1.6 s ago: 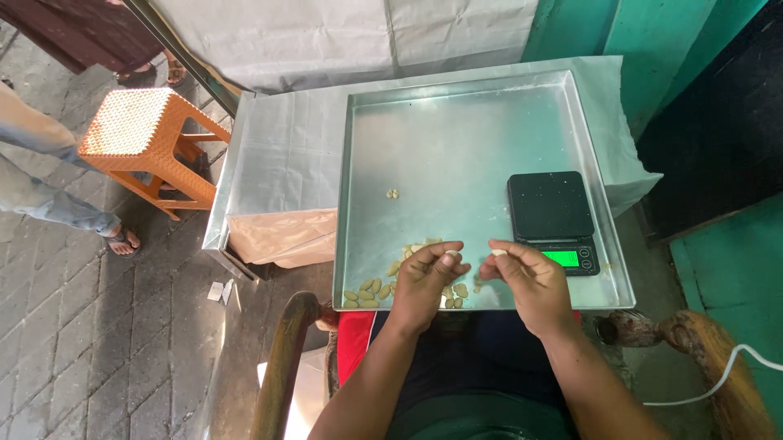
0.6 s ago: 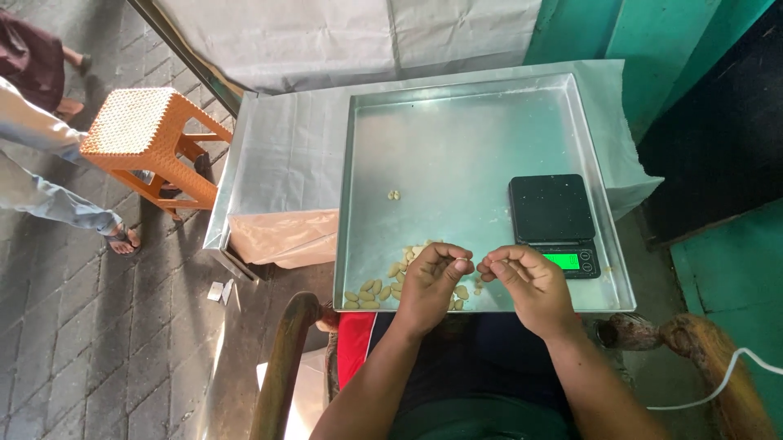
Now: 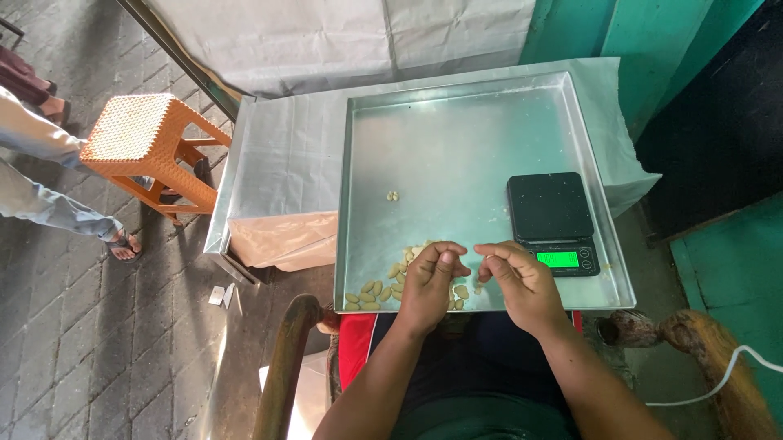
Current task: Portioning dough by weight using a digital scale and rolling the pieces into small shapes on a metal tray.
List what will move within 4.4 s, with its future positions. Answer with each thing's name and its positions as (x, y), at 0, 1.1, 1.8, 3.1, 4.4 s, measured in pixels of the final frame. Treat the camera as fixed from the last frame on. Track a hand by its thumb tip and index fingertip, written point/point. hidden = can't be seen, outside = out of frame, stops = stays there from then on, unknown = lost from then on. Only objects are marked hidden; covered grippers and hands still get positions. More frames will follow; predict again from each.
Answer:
small pale dough piece: hidden (477, 269) (477, 267) hidden (491, 239)
left hand: (447, 250)/(463, 250) (467, 269)/(468, 256) (465, 268)/(469, 254) (435, 249)/(450, 244) (434, 234)/(446, 225)
right hand: (493, 260)/(481, 253) (480, 274)/(476, 263) (483, 272)/(479, 262) (488, 254)/(477, 252) (491, 246)/(482, 232)

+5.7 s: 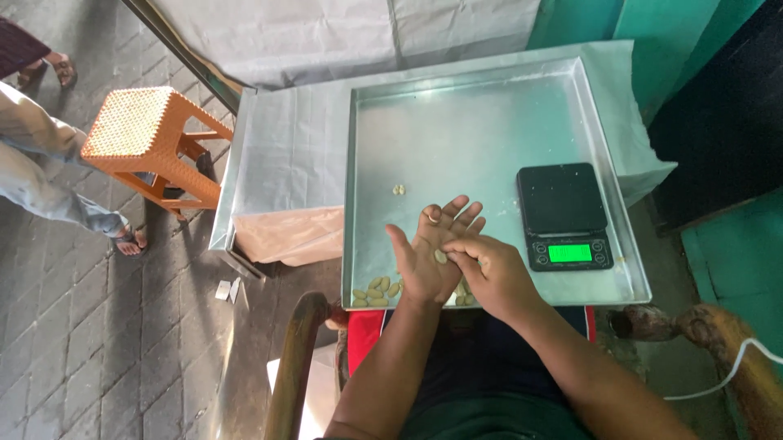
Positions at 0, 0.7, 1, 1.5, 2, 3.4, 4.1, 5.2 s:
small pale dough piece: (440, 257) hidden hidden hidden hidden (441, 232) (431, 227) (476, 239)
small pale dough piece: (432, 219) (441, 218) (433, 189) (431, 194) (430, 198) (431, 202) (422, 191) hidden
left hand: (382, 230)/(435, 220) (413, 241)/(456, 214) (411, 238)/(445, 190) (376, 202)/(433, 150) (382, 210)/(436, 192) (387, 218)/(439, 198) (370, 205)/(423, 191) (476, 243)/(481, 243)
right hand: (452, 249)/(444, 248) (443, 200)/(473, 147) (467, 170)/(492, 113) (427, 170)/(465, 104) (440, 185)/(452, 138) (449, 229)/(472, 184) (470, 179)/(474, 136) (486, 249)/(487, 242)

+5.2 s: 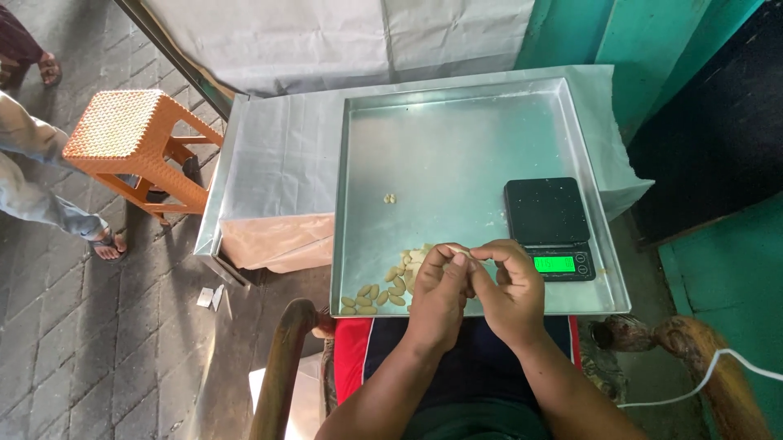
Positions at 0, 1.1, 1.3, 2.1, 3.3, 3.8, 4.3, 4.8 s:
left hand: (463, 255)/(468, 255) (456, 251)/(455, 252) (456, 251)/(452, 248) (459, 254)/(463, 245) (464, 264)/(460, 250) (464, 266)/(461, 256) stops
right hand: (473, 261)/(474, 254) (468, 255)/(476, 248) (469, 255)/(474, 248) (468, 263)/(473, 254) (464, 262)/(473, 245) (462, 269)/(463, 242) (458, 272)/(460, 254) (461, 274)/(463, 254)

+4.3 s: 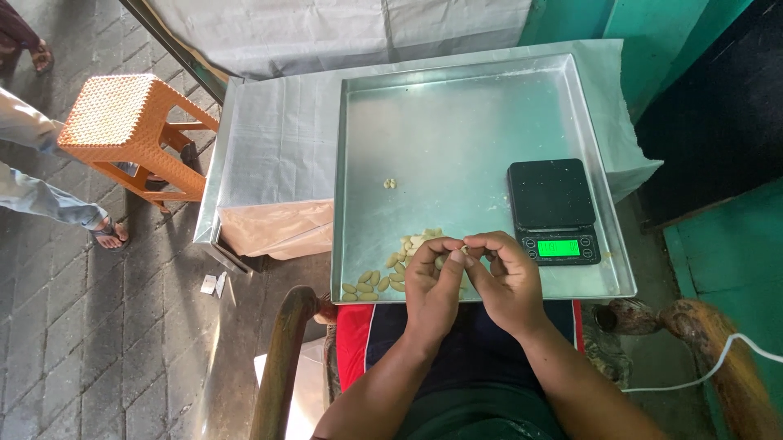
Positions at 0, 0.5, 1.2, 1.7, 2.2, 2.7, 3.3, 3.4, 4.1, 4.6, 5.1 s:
small pale dough piece: (464, 249) (466, 251) (466, 253) (466, 256) (469, 259) (464, 262) (420, 208) (410, 183) (397, 184) stops
left hand: (457, 249)/(462, 242) (458, 252)/(461, 243) (459, 254)/(458, 250) (461, 257)/(458, 254) (462, 257)/(456, 255) (457, 251)/(452, 249) (399, 228)/(395, 227) (385, 230)/(380, 224) (347, 218)/(357, 213) (344, 223)/(357, 218) (362, 231)/(369, 218)
right hand: (459, 259)/(462, 240) (463, 261)/(465, 240) (465, 261)/(467, 244) (466, 264)/(468, 248) (471, 267)/(472, 252) (468, 267)/(464, 254) (421, 210)/(423, 204) (412, 186)/(413, 185) (402, 181)/(403, 183) (403, 191)/(402, 189) (402, 190)/(403, 183)

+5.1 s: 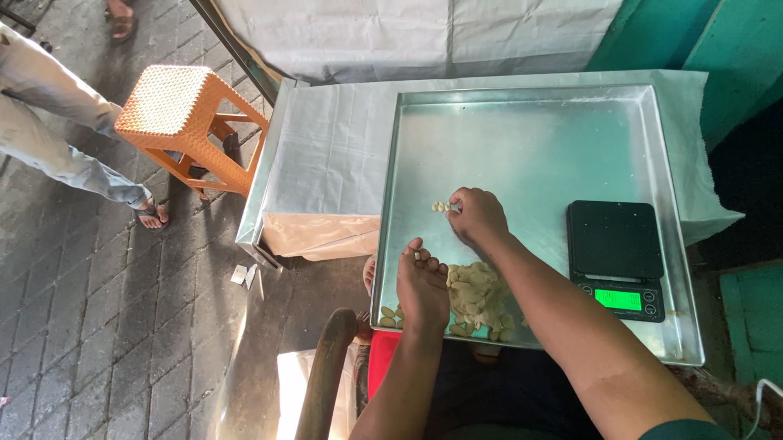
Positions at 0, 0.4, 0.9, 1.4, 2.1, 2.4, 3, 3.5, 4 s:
small pale dough piece: (417, 255) (427, 251) (441, 244) (530, 302) (507, 316) (497, 322) (500, 319) hidden hidden
left hand: (410, 255)/(418, 242) (422, 248)/(422, 238) (434, 246)/(435, 240) (494, 275)/(515, 257) (448, 272)/(528, 233) (446, 280)/(517, 232) (444, 278)/(523, 234) (469, 288)/(501, 228) (494, 242)/(505, 192)
right hand: (451, 213)/(452, 205) (452, 211)/(449, 207) (460, 226)/(454, 220) (528, 306)/(528, 301) (504, 325)/(512, 319) (488, 314)/(515, 307) (498, 322)/(508, 313) (526, 330)/(528, 237) (550, 215)/(585, 188)

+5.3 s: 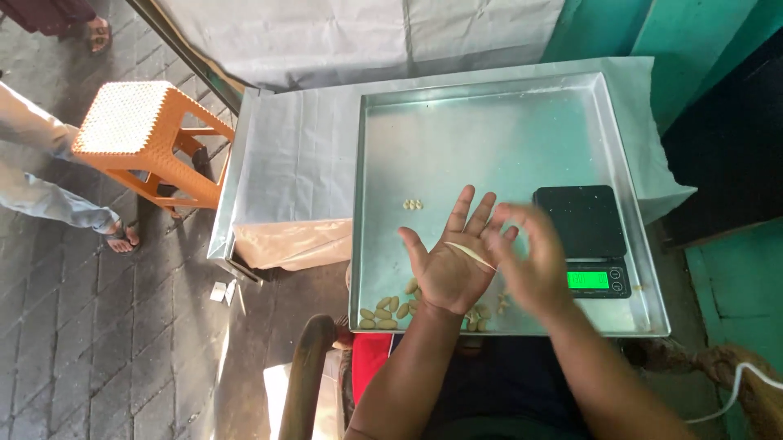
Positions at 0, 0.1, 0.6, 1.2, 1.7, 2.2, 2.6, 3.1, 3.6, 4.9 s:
small pale dough piece: (469, 253) (470, 252) (502, 268) (503, 280) (506, 288) (511, 292) (505, 301) stops
left hand: (396, 232)/(472, 188) (397, 234)/(470, 188) (501, 268)/(499, 270) (498, 280)/(496, 273) (499, 289)/(498, 278) (508, 298)/(506, 292) (498, 294)/(499, 290) (521, 321)/(503, 288) (505, 307)/(502, 300) (499, 300)/(485, 298)
right hand: (495, 233)/(495, 210) (465, 265)/(477, 240) (503, 279)/(511, 272) (512, 293)/(513, 280) (515, 298)/(515, 290) (509, 303)/(512, 282) (509, 308)/(510, 300) (512, 314)/(514, 285) (507, 314)/(509, 296) (511, 308)/(508, 285)

